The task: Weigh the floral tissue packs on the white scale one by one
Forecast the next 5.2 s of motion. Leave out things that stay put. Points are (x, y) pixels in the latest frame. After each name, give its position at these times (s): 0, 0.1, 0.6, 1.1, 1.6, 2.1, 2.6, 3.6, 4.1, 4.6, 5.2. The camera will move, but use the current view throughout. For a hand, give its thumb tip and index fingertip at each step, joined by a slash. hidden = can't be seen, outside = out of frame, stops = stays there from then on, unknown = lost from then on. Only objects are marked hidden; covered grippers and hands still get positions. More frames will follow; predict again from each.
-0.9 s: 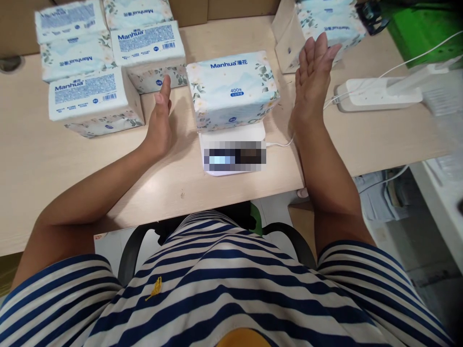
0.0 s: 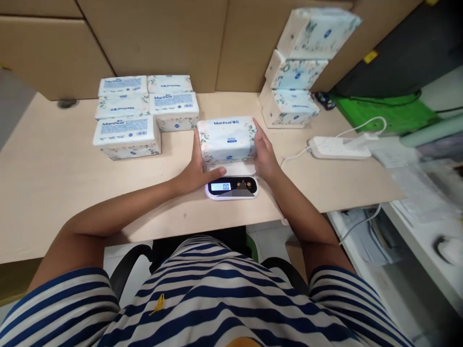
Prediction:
floral tissue pack: (228, 140) (224, 138) (182, 131) (179, 134) (168, 137) (177, 128) stops
floral tissue pack: (293, 108) (293, 108) (293, 108) (293, 108) (293, 108) (293, 108) (293, 108) (293, 108) (281, 102) (299, 93) (255, 140)
left hand: (221, 167)/(193, 123) (222, 168)/(189, 122) (171, 146)/(157, 122) (163, 144)/(158, 134) (135, 116)/(123, 106) (113, 107)/(93, 113) (111, 104)/(93, 113) (111, 77)/(88, 55) (291, 94)/(274, 88) (286, 93)/(276, 81) (232, 169)/(222, 119)
right hand: (263, 128)/(250, 112) (251, 126)/(243, 110) (183, 147)/(200, 106) (190, 142)/(194, 120) (191, 149)/(181, 131) (196, 149)/(187, 135) (202, 149)/(192, 131) (288, 100)/(292, 99) (277, 111)/(295, 101) (293, 102)/(311, 84) (307, 105)/(255, 108)

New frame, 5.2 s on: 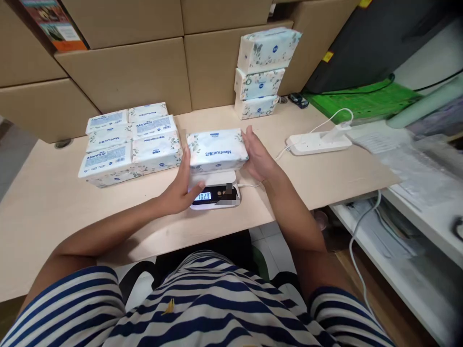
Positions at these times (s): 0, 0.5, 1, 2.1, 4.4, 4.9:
floral tissue pack: (216, 154) (215, 152) (215, 152) (209, 153) (89, 147) (89, 147)
floral tissue pack: (268, 48) hidden hidden hidden (260, 42) (258, 21)
left hand: (204, 183)/(186, 140) (183, 187)/(183, 150) (185, 185)/(189, 153) (190, 180)/(191, 145) (257, 43)/(231, 46) unknown
right hand: (253, 117)/(220, 124) (295, 120)/(292, 118) (293, 122)/(285, 122) (240, 137)/(236, 119) (295, 11)/(279, 39) (289, 44)/(287, 28)

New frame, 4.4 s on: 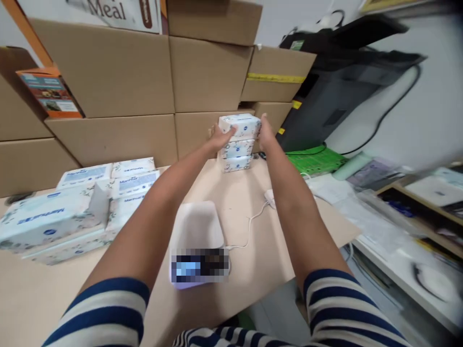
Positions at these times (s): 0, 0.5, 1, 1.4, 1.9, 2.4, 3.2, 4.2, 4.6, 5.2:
floral tissue pack: (239, 126) (240, 125) (206, 223) (200, 222) (202, 224) (202, 224) (202, 224) (199, 227) (182, 207) (136, 203)
right hand: (261, 110)/(252, 123) (263, 140)/(259, 126) (228, 227)/(231, 205) (236, 211)/(232, 193) (246, 207)/(238, 195) (251, 205)/(239, 194) (253, 203)/(241, 194) (226, 238)/(224, 197) (187, 225)/(207, 171) (149, 218)/(155, 187)

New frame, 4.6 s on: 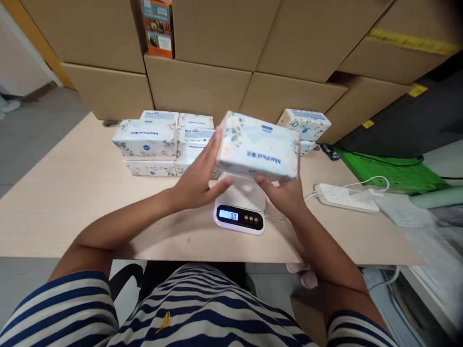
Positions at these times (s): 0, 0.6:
floral tissue pack: (258, 147) (200, 142)
left hand: (229, 184)/(220, 132) (169, 112)/(169, 119)
right hand: (247, 170)/(277, 129) (207, 159)/(212, 136)

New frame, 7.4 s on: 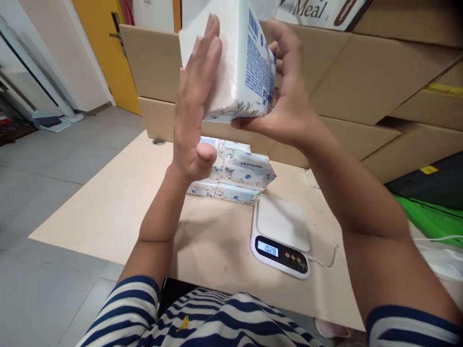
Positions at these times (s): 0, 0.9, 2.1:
floral tissue pack: (233, 63) (215, 136) (213, 136)
left hand: (182, 133)/(221, 45) outside/(17, 48) (180, 138)/(194, 138)
right hand: (230, 124)/(257, 20) (220, 144)/(224, 122) (222, 134)/(222, 140)

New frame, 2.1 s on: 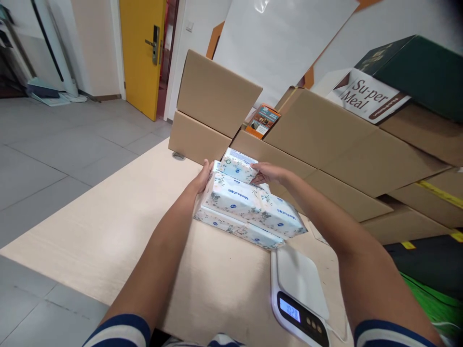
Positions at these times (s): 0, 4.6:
floral tissue pack: (239, 166) (305, 194)
left hand: (205, 158)/(216, 160) (306, 274)/(303, 236)
right hand: (249, 166)/(248, 171) (401, 309)/(356, 255)

